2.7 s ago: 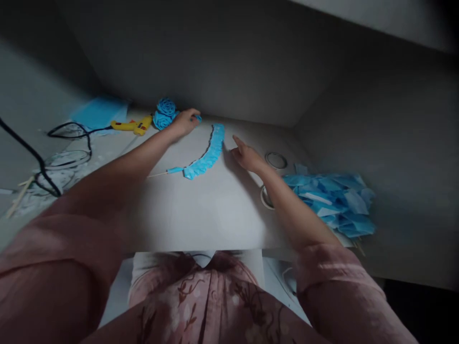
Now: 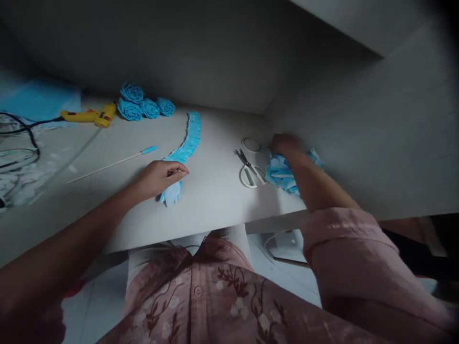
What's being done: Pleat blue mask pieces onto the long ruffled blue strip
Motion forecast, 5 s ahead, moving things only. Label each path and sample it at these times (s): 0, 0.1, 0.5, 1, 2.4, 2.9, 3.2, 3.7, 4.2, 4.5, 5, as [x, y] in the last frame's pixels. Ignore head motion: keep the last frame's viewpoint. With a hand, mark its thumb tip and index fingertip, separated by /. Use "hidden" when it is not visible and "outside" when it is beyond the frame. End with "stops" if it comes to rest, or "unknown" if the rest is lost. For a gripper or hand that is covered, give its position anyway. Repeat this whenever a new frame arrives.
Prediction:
crinkled blue mask piece: [171, 193] [171, 193] [171, 193] [171, 193] [182, 153] [183, 157] [181, 157] [180, 158] [193, 152] [196, 149] [203, 143]
flat rectangular blue mask piece: hidden hidden [265, 124] [198, 188] stops
left hand: [186, 174]/[187, 176] [186, 174]/[187, 176] [184, 169]/[189, 165] [184, 167]/[188, 160] [183, 160]/[177, 170] [184, 164]/[179, 171] [185, 164]/[179, 172] [185, 168]/[180, 174] [184, 167]/[180, 173] [180, 165]/[177, 171] [178, 160]/[168, 172]
right hand: [269, 145]/[272, 145] [266, 144]/[269, 141] [262, 128]/[258, 119] [203, 177]/[194, 178] [189, 170]/[182, 145] [197, 154]/[191, 157] [185, 168]/[180, 158] [186, 164]/[181, 160] [200, 145]/[195, 146] [203, 144]/[197, 145] [207, 138]/[204, 140]

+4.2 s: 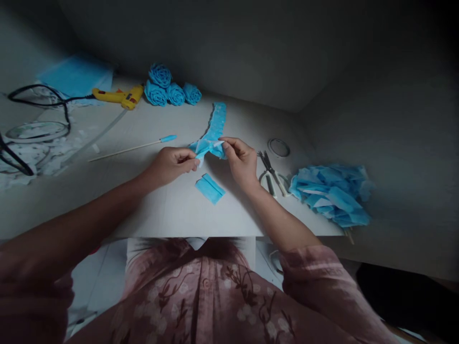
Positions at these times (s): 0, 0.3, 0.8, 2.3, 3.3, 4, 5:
crinkled blue mask piece: [212, 148] [216, 145] [225, 139] [207, 152] [205, 157] [198, 150] [204, 150]
pale blue-white mask layer: [200, 160] [203, 155] [197, 168] [184, 180] stops
left hand: [200, 163]/[195, 168] [197, 160]/[192, 165] [195, 154]/[182, 166] [196, 143]/[196, 160] [204, 171]/[193, 176] [202, 165]/[191, 171] [192, 145]/[181, 161]
right hand: [221, 141]/[216, 141] [225, 140]/[218, 140] [231, 134]/[226, 136] [214, 146]/[210, 151] [214, 143]/[209, 149] [213, 149]/[211, 161] [204, 158]/[212, 163]

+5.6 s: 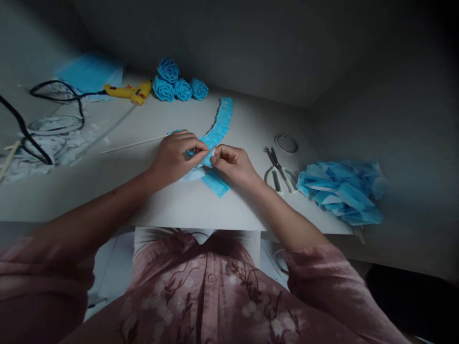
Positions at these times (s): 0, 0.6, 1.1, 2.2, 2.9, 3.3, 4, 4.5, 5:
crinkled blue mask piece: [207, 157] [206, 152] [210, 142] [212, 159] [209, 161] [210, 165] [218, 159] [219, 155] [221, 153]
left hand: [206, 151]/[204, 157] [199, 143]/[199, 147] [184, 116]/[186, 116] [204, 147]/[206, 132] [204, 147]/[199, 149] [201, 147]/[198, 151] [198, 131]/[191, 142] [192, 118]/[187, 139] [195, 133]/[193, 137]
right hand: [203, 158]/[216, 164] [208, 153]/[213, 158] [219, 145]/[221, 152] [212, 150]/[214, 152] [207, 152]/[206, 155] [204, 157]/[210, 161] [215, 147]/[217, 155] [217, 144]/[220, 151] [219, 142]/[221, 150]

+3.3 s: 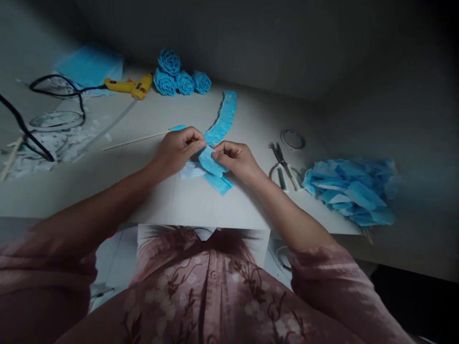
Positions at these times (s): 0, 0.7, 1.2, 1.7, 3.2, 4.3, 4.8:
crinkled blue mask piece: [212, 161] [221, 156] [222, 152] [224, 150] [230, 141] stops
left hand: [204, 143]/[200, 147] [200, 126]/[193, 138] [194, 113]/[189, 135] [197, 129]/[195, 133] unknown
right hand: [206, 154]/[213, 158] [217, 144]/[220, 151] [220, 140]/[223, 147] [222, 138]/[224, 146] [231, 128]/[232, 135] stops

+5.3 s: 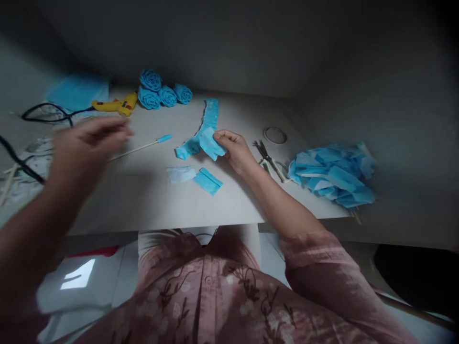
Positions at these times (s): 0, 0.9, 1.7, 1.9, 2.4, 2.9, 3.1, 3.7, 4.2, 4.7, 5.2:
crinkled blue mask piece: [212, 144] [203, 149] [202, 148] [203, 151] [193, 137] [197, 143] [201, 142] [201, 142] [201, 144] [205, 149] [222, 149]
left hand: [151, 139]/[150, 127] [205, 144]/[195, 142] [203, 142]/[198, 139] [203, 139]/[196, 142] [190, 124]/[183, 131] [189, 129]/[183, 130] [208, 146]/[201, 146] [197, 145]/[197, 149] [199, 150]/[207, 138] [198, 146]/[201, 127] [196, 142]/[195, 122]
right hand: [211, 133]/[212, 140] [203, 138]/[209, 145] [212, 130]/[215, 147] [208, 134]/[213, 145] [202, 142]/[206, 153] [202, 142]/[207, 150] [201, 140]/[206, 149] [199, 145]/[205, 151] [201, 141]/[207, 150] [210, 134]/[208, 125] [216, 139]/[216, 130]

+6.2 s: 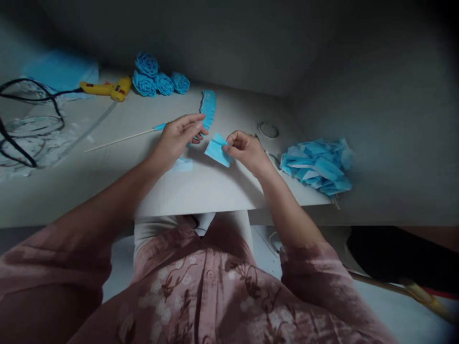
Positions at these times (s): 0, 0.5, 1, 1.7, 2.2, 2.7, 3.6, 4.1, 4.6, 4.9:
flat rectangular blue mask piece: [219, 150] [215, 140] [211, 137] [219, 129] [225, 154] stops
pale blue-white mask layer: [181, 165] [181, 165] [181, 165] [181, 165] [181, 165] [178, 163] [197, 128] [198, 129] [204, 131] [196, 138]
left hand: [205, 123]/[207, 121] [213, 143]/[207, 146] [211, 126]/[205, 140] [212, 135]/[203, 143] [195, 111]/[198, 124] [198, 119]/[201, 133] [198, 136]/[188, 143] [197, 135]/[190, 144] [203, 144]/[203, 130] [197, 132]/[192, 138]
right hand: [218, 148]/[227, 148] [220, 130]/[225, 122] [221, 138]/[220, 138] [226, 126]/[229, 134] [235, 149]/[232, 138] [186, 159]/[187, 158] [211, 124]/[209, 130] [205, 131]/[204, 125] [207, 132]/[204, 123] [219, 113]/[210, 125]

